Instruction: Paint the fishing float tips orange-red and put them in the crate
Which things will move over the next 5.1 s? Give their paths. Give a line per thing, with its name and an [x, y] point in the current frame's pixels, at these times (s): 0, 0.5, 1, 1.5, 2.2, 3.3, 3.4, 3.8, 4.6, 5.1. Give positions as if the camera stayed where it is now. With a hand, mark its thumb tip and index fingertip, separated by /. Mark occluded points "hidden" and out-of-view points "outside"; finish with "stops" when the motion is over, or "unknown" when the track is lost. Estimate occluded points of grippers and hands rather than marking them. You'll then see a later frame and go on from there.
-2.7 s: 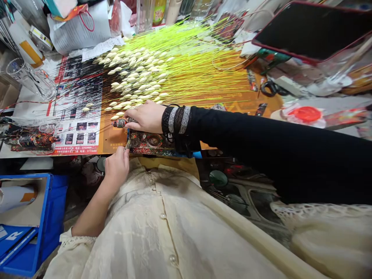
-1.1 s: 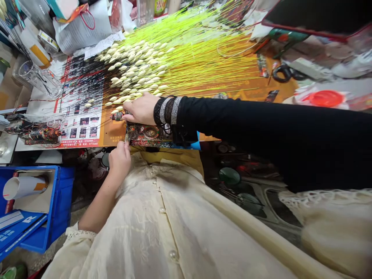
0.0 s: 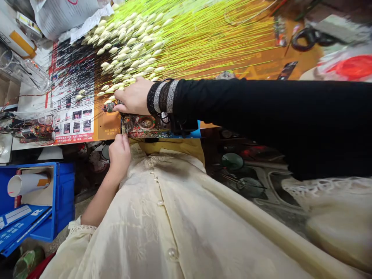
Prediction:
small flat scraper tool: [123, 130] [124, 133] [129, 132] [139, 143] [130, 146] [96, 157] [72, 156] [91, 155] [122, 129] [123, 130]
left hand: [123, 135]/[127, 142] [124, 140]/[128, 146] [130, 138]/[132, 146] [143, 146]/[144, 157] [131, 139]/[129, 137] [96, 158]/[96, 159] [77, 161]/[74, 157] [93, 155]/[91, 156] [121, 132]/[119, 138] [122, 134]/[120, 140]
right hand: [113, 109]/[119, 98] [113, 110]/[119, 99] [113, 109]/[120, 100] [112, 110]/[120, 101] [113, 111]/[120, 102] [117, 114]/[123, 109] [116, 115]/[122, 109] [116, 113]/[122, 107] [113, 112]/[120, 105] [114, 111]/[120, 103]

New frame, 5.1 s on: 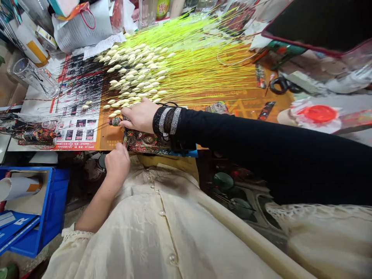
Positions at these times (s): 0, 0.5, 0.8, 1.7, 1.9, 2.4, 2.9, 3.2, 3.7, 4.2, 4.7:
small flat scraper tool: [125, 141] [125, 141] [125, 141] [122, 143] [123, 143] [125, 144] [124, 142] [121, 144] [134, 150] [69, 155] [127, 147]
left hand: [124, 145]/[121, 151] [124, 147]/[123, 153] [124, 146]/[128, 154] [122, 147]/[124, 156] [123, 147]/[125, 157] [125, 147]/[128, 156] [125, 149]/[124, 154] [123, 151]/[124, 153] [130, 151]/[134, 149] [68, 162]/[67, 157] [120, 154]/[125, 146]

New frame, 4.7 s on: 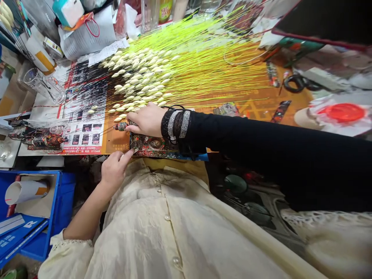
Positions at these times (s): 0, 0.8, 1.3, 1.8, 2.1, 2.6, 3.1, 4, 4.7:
small flat scraper tool: [134, 150] [139, 154] [138, 152] [139, 153] [140, 151] [140, 152] [135, 160] [140, 153] [138, 152]
left hand: [126, 158]/[132, 150] [132, 161]/[137, 152] [127, 161]/[135, 152] [133, 165]/[138, 152] [132, 162]/[138, 150] [133, 164]/[138, 152] [135, 164]/[139, 152] [131, 164]/[138, 152] [140, 162]/[140, 155]

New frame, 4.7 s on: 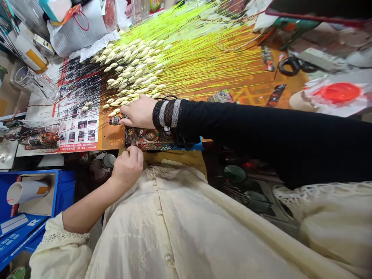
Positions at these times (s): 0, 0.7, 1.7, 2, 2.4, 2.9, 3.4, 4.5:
left hand: [136, 157]/[135, 149] [128, 154]/[129, 146] [138, 156]/[137, 151] [136, 154]/[137, 151] [137, 153]/[136, 150] [129, 153]/[130, 144] [135, 155]/[135, 148] [133, 153]/[132, 144]

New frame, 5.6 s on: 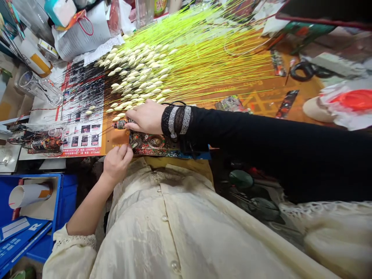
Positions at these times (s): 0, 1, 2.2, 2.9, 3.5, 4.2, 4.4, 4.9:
small flat scraper tool: [128, 144] [127, 138] [130, 138] [130, 136] [126, 134] [126, 141] stops
left hand: [128, 153]/[132, 146] [124, 140]/[125, 140] [128, 153]/[129, 142] [126, 150]/[129, 138] [122, 144]/[128, 137] [117, 148]/[125, 136] [119, 152]/[127, 140] [126, 153]/[126, 140]

